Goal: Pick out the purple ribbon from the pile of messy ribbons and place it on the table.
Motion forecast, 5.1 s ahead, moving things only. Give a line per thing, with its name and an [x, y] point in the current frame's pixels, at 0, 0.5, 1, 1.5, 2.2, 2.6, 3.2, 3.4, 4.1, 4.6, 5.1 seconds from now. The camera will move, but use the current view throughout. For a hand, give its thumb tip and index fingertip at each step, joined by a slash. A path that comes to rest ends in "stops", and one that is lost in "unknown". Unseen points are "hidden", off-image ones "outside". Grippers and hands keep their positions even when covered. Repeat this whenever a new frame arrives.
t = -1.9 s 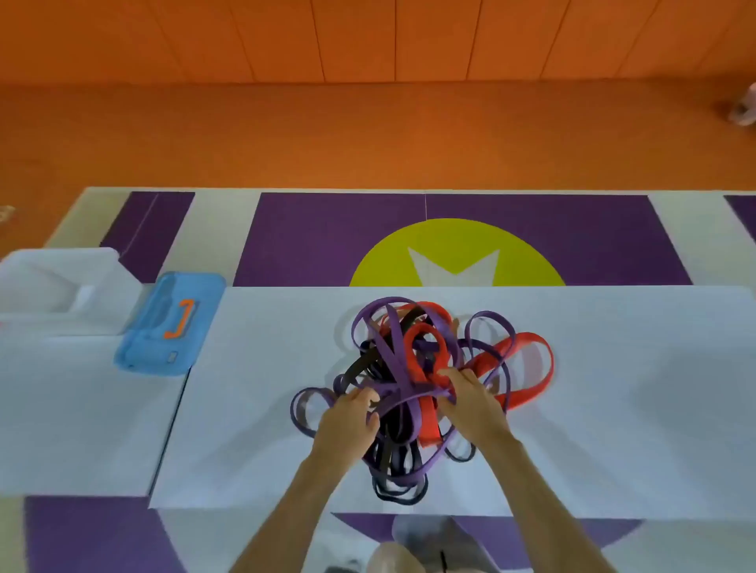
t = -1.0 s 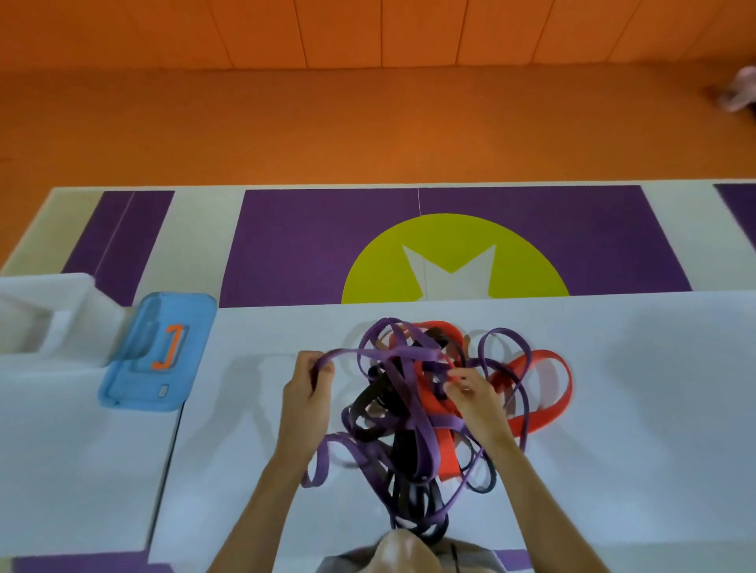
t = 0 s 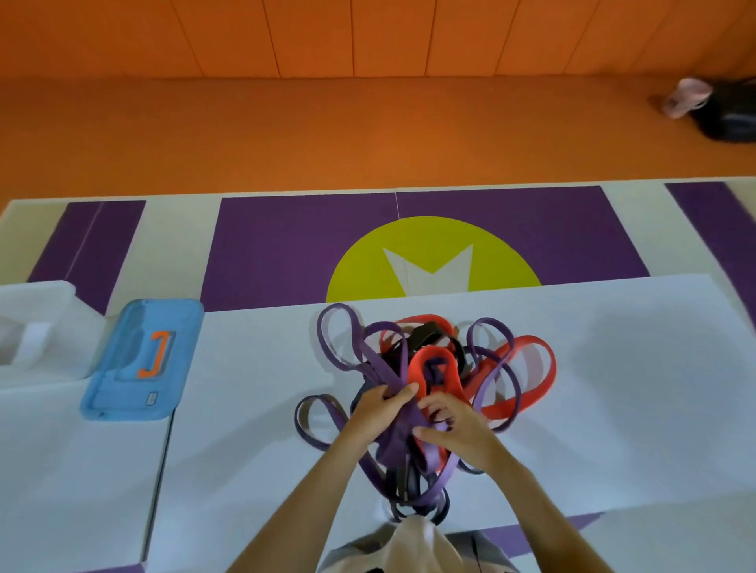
purple ribbon: [396, 408] [354, 422] [329, 413] [300, 392] [316, 386] [318, 397] [351, 387] [365, 382] [389, 377] [375, 368] [310, 382]
red ribbon: [461, 376] [450, 384] [456, 387] [457, 387] [461, 382] [453, 393] stops
black ribbon: [413, 431] [413, 431] [413, 431] [413, 431] [398, 427] [399, 426] [426, 430] [430, 427] [446, 427] [437, 432] [426, 433]
left hand: [417, 387]/[410, 406] [324, 399]/[325, 398] [297, 378]/[285, 369] [237, 367]/[220, 350] [301, 390]/[291, 376] [286, 396]/[275, 378] [337, 400]/[352, 377] [367, 391]/[384, 374] [406, 367]/[395, 372] [347, 317]/[345, 331] [271, 332]/[262, 341]
right hand: [416, 431]/[417, 410] [434, 407]/[455, 385] [416, 426]/[421, 380] [470, 374]/[468, 383] [391, 415]/[384, 383] [411, 375]/[418, 373] [506, 399]/[517, 386] [475, 412]/[507, 371] [516, 403]/[508, 394] [510, 420]/[520, 390] [460, 391]/[454, 348]

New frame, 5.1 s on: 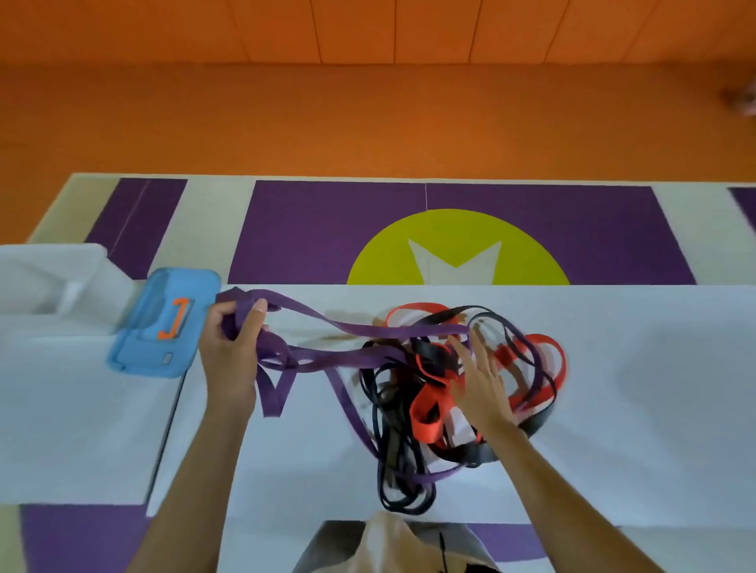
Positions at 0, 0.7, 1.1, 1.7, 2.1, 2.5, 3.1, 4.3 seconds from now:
purple ribbon: [295, 352] [310, 364] [365, 374] [367, 350] [362, 341] [359, 329] [327, 334] [338, 375]
red ribbon: [446, 380] [466, 377] [466, 377] [466, 377] [466, 377] [466, 377] [444, 380] [453, 415]
left hand: [262, 300]/[252, 308] [298, 353]/[285, 360] [396, 428]/[402, 370] [369, 335]/[362, 324] [364, 309]/[358, 297] [361, 289]/[357, 275] [323, 284]/[318, 271] [329, 345]/[320, 334]
right hand: [455, 382]/[453, 337] [451, 364]/[447, 358] [402, 392]/[387, 376] [473, 372]/[488, 356] [410, 371]/[429, 374] [454, 373]/[454, 377] [461, 357]/[453, 344] [494, 399]/[481, 364]

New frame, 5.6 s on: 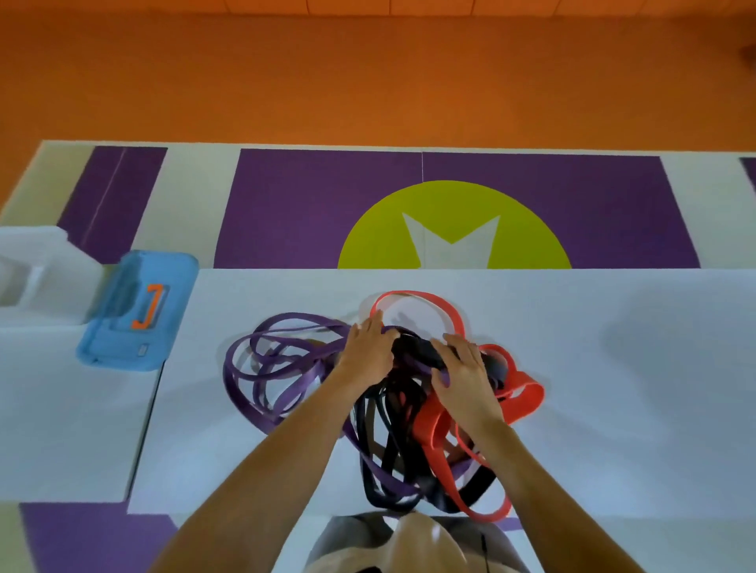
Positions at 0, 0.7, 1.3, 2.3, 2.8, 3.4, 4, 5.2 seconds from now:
purple ribbon: [295, 366] [296, 371] [288, 372] [264, 390] [274, 381] [292, 376] [267, 381] [278, 381]
black ribbon: [404, 411] [401, 419] [378, 433] [356, 455] [372, 437] [384, 421] [381, 421] [391, 421]
left hand: [382, 349]/[392, 331] [346, 345]/[373, 333] [346, 336]/[375, 311] [333, 366]/[358, 344] [323, 344]/[329, 324] [262, 335]/[270, 325] [182, 333]/[184, 324] [230, 351]/[230, 333]
right hand: [439, 372]/[438, 345] [414, 375]/[427, 341] [391, 448]/[394, 414] [344, 384]/[348, 390] [400, 374]/[393, 366] [415, 357]/[421, 353] [433, 382]/[430, 348] [450, 394]/[463, 368]

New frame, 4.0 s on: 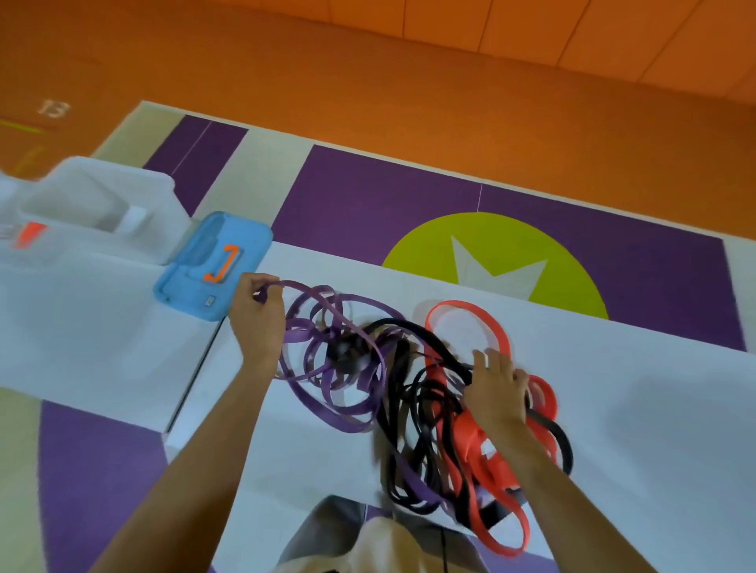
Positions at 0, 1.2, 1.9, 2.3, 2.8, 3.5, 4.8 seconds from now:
purple ribbon: [333, 352] [334, 357] [337, 351] [347, 349] [351, 343] [350, 335] [338, 387]
black ribbon: [423, 419] [455, 419] [448, 423] [440, 418] [433, 411] [439, 403] [455, 395]
left hand: [273, 290]/[276, 282] [298, 319]/[301, 303] [384, 356]/[332, 320] [366, 362]/[335, 325] [340, 329]/[331, 326] [344, 290]/[330, 274] [383, 411]/[378, 379]
right hand: [475, 397]/[478, 364] [493, 412]/[510, 390] [515, 364]/[519, 356] [531, 387]/[530, 382] [529, 384]/[519, 371] [516, 373]/[514, 369] [516, 488]/[508, 468]

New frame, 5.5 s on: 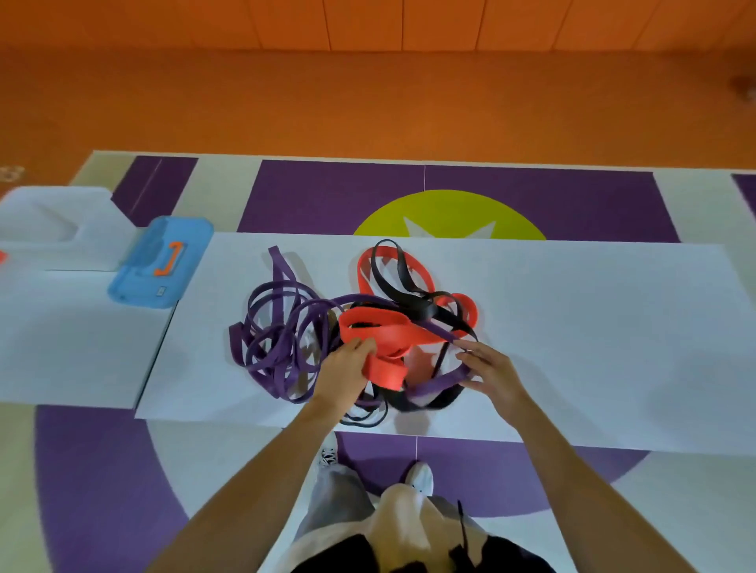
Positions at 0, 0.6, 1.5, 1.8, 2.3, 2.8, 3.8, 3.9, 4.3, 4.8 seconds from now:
purple ribbon: [287, 337] [291, 329] [278, 317] [272, 317] [272, 321] [260, 312] [263, 313] [263, 312] [268, 312] [263, 303]
red ribbon: [392, 337] [392, 326] [384, 325] [392, 333] [410, 335] [408, 332] [408, 332] [408, 332] [408, 332] [403, 324]
black ribbon: [411, 331] [411, 331] [411, 331] [411, 331] [411, 331] [388, 355] [379, 322] [375, 317] [383, 312] [391, 312]
left hand: [357, 366]/[367, 359] [396, 388]/[385, 322] [350, 347]/[352, 332] [337, 338]/[338, 319] [311, 291]/[313, 286] [324, 263]/[332, 265] [342, 334]/[342, 339] [330, 344]/[328, 351] [278, 330]/[266, 341] [223, 274]/[208, 282]
right hand: [461, 359]/[452, 346] [445, 352]/[452, 347] [372, 362]/[390, 300] [391, 358]/[409, 349] [438, 358]/[444, 342] [370, 382]/[371, 381] [390, 289]/[388, 274] [401, 278]/[399, 266] [457, 259]/[457, 254] [447, 278]/[451, 268]

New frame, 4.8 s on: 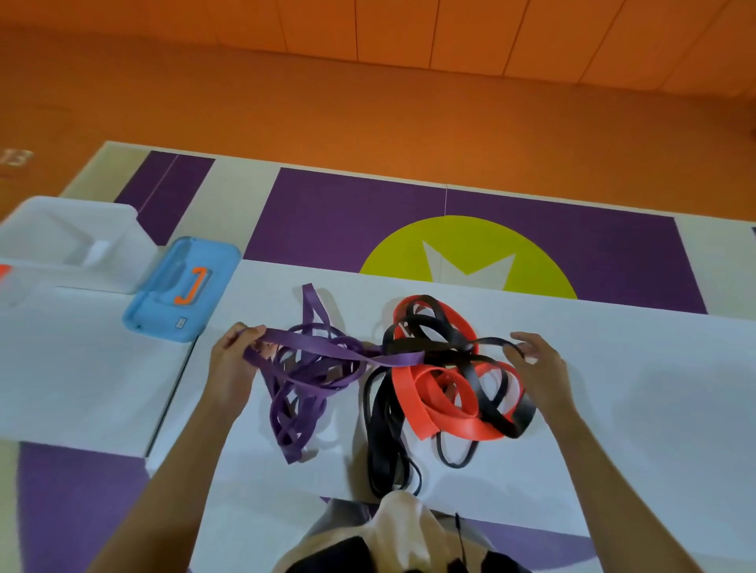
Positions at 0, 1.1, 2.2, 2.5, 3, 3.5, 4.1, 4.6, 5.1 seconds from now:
red ribbon: [446, 390] [465, 402] [460, 407] stops
black ribbon: [431, 372] [437, 379] [421, 384] [418, 380] [423, 376] stops
left hand: [266, 333]/[252, 345] [378, 381]/[380, 340] [363, 372]/[364, 360] [374, 428]/[357, 421] [330, 398]/[341, 398] [340, 414]/[356, 364] [347, 433]/[346, 388] [345, 457]/[335, 385] [344, 462]/[339, 389]
right hand: [504, 351]/[509, 340] [444, 424]/[462, 395] [388, 399]/[395, 390] [379, 367]/[375, 371] [368, 388]/[396, 400] [376, 418]/[401, 391] [358, 425]/[399, 407] [365, 422]/[396, 408] [353, 438]/[397, 405]

